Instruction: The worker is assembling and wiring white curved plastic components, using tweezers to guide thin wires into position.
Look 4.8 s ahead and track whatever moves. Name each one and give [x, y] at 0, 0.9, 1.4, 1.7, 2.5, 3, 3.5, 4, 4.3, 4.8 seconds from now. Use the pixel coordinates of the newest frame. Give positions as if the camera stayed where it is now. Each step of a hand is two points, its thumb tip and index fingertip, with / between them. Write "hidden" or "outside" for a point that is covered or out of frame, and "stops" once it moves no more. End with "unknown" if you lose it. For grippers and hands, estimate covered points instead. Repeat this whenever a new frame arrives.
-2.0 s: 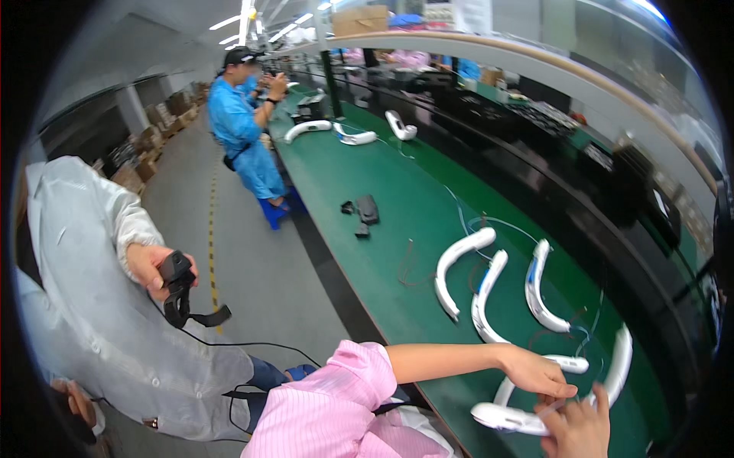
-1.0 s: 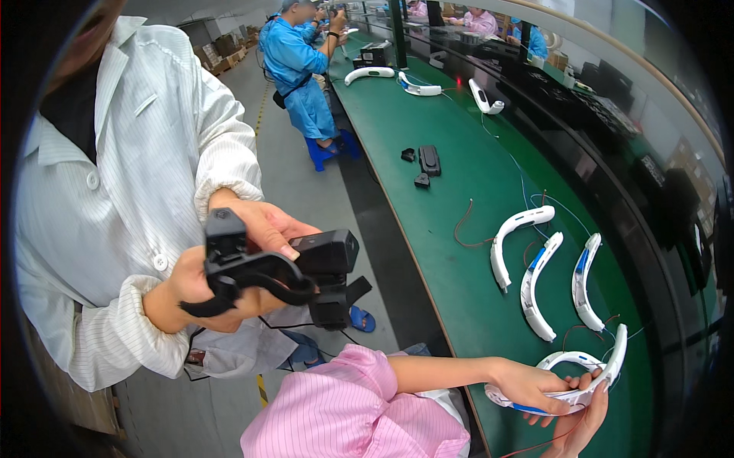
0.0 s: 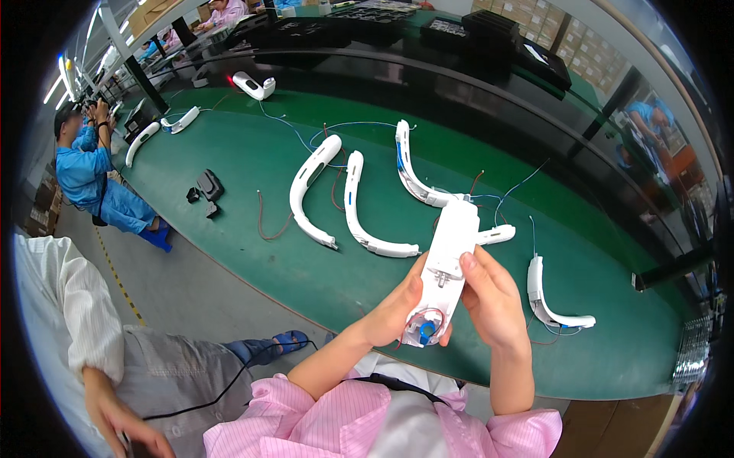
white curved plastic component with wires: [447, 261] [449, 242] [554, 377] [441, 259] [473, 277] [525, 294] [526, 281] [512, 260] [529, 275] [563, 330]
left hand: [415, 276]/[451, 257] [388, 214]/[450, 238] [439, 217]/[460, 236] [442, 216]/[469, 233] [482, 312]/[481, 255] [531, 361]/[533, 305] [531, 349]/[531, 291] [518, 317]/[518, 266] [527, 337]/[520, 285] [543, 358]/[557, 320]
right hand: [464, 258]/[441, 253] [448, 289]/[455, 260] unknown

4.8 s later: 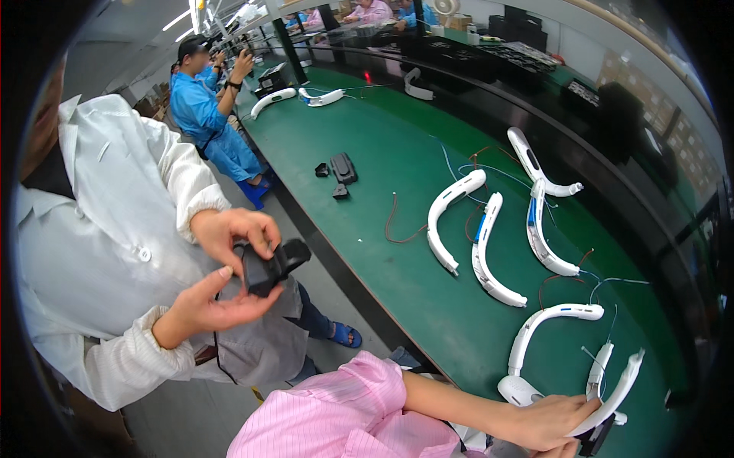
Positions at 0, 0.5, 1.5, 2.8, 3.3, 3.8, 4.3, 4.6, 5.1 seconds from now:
white curved plastic component with wires: [596, 414] [568, 370] [544, 407] [559, 378] [567, 386] [547, 357] [529, 363] [542, 357] [554, 367]
left hand: [569, 435]/[596, 404] [550, 433]/[564, 415] [534, 450]/[553, 439] [541, 445]/[554, 420] [545, 440]/[557, 420] [529, 415]/[536, 404] [493, 433]/[515, 407] [511, 422]/[530, 401] [542, 412]/[556, 404]
right hand: [565, 437]/[570, 427] [588, 417]/[620, 403] [641, 414]/[655, 396] [643, 411]/[650, 399] outside [628, 409]/[628, 392] [641, 404]/[643, 399] [618, 413]/[606, 378] [648, 435]/outside

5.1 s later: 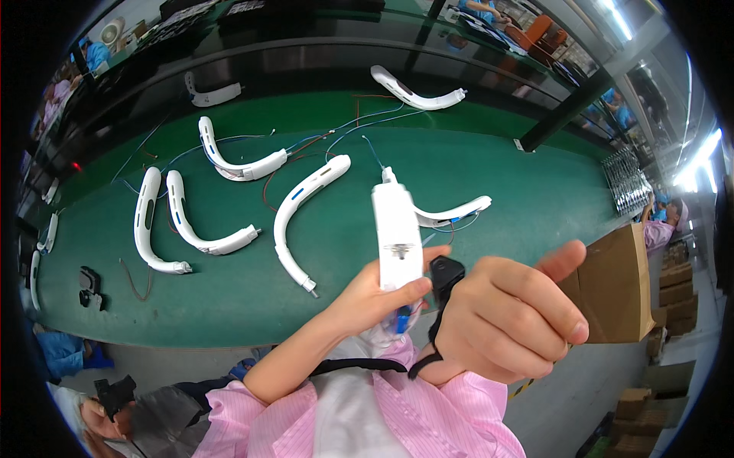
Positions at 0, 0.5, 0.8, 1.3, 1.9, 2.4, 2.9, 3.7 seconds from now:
white curved plastic component with wires: [399, 246] [381, 253] [352, 274] [283, 235] [318, 243] [238, 235] [125, 346] [276, 257]
white curved plastic component with wires: [415, 100] [415, 100] [415, 100] [415, 100] [415, 100] [415, 100] [433, 107] [464, 182]
left hand: [432, 292]/[438, 271] [427, 314]/[412, 285] [430, 323]/[401, 310] [363, 296]/[357, 279] [388, 317]/[375, 298] [256, 296]/[264, 279] [92, 322]/[104, 326] [304, 327]/[307, 298]
right hand: [582, 238]/[578, 343] [544, 229]/[513, 212] [511, 171]/[505, 158] [383, 175]/[390, 182] [367, 181]/[367, 174] [451, 189]/[456, 181] [469, 134]/[462, 115] [487, 203]/[491, 176]

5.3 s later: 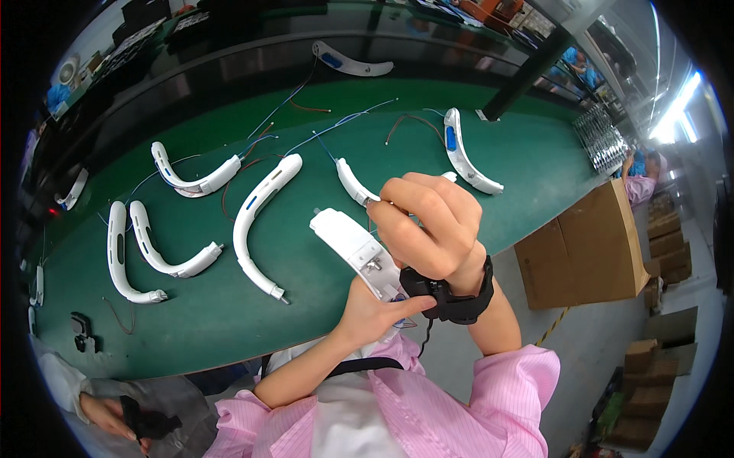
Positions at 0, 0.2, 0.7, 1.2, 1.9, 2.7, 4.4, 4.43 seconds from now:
white curved plastic component with wires: [365, 256] [362, 258] [345, 258] [340, 265] [335, 280] [351, 262] [324, 219] [321, 220]
left hand: [434, 297]/[412, 270] [420, 298]/[404, 264] [400, 288]/[375, 255] [398, 299]/[379, 273] [425, 326]/[391, 294] [429, 318]/[407, 283] [153, 371]/[157, 349] [149, 367]/[147, 341]
right hand: [388, 206]/[382, 198] [373, 220]/[367, 210] [437, 172]/[449, 158] [359, 200]/[348, 194] [349, 188]/[351, 182] [384, 171]/[364, 161] [340, 210]/[341, 203] [340, 211]/[339, 202]

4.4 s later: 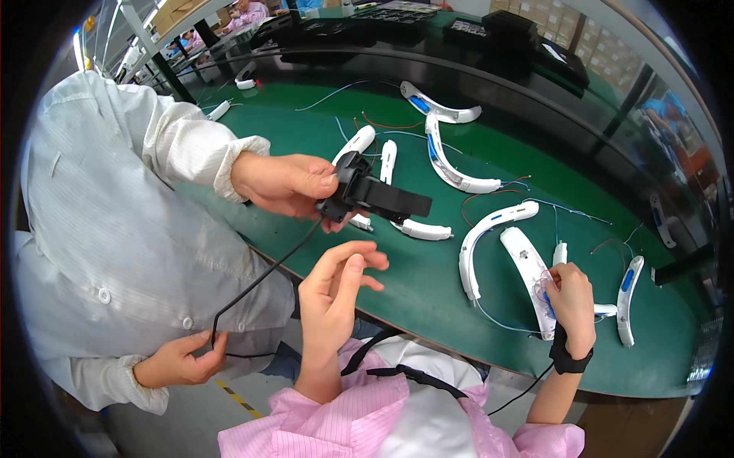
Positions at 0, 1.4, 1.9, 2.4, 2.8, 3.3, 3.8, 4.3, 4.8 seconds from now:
white curved plastic component with wires: [532, 275] [500, 302] stops
left hand: [360, 266]/[374, 249] [383, 224]/[383, 171] [374, 263]/[385, 166] [353, 147]/[401, 121] [440, 162]/[444, 108] [380, 147]/[401, 109] [375, 137]/[473, 111] [378, 136]/[466, 110] [438, 160]/[483, 159]
right hand: [552, 279]/[555, 272] [406, 294]/[413, 281] [398, 317]/[402, 302] [391, 317]/[408, 284] [401, 316]/[413, 314] [437, 360]/[443, 353] [420, 334]/[421, 331] [433, 328]/[432, 328] [408, 330]/[409, 301]

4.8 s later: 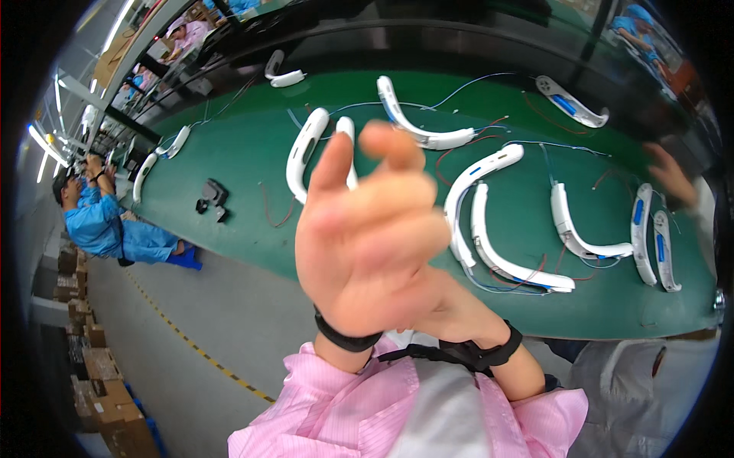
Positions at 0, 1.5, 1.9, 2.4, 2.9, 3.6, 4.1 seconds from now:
left hand: [334, 144]/[364, 130] [482, 439]/[477, 428] [271, 138]/[323, 223] [427, 213]/[418, 228] [244, 212]/[242, 289] [482, 338]/[459, 339] [377, 207]/[358, 234]
right hand: [384, 323]/[380, 292] [418, 318]/[390, 298] [377, 329]/[378, 272] [360, 329]/[386, 301] [382, 328]/[370, 290] [378, 360]/[356, 329] [379, 363]/[365, 356]

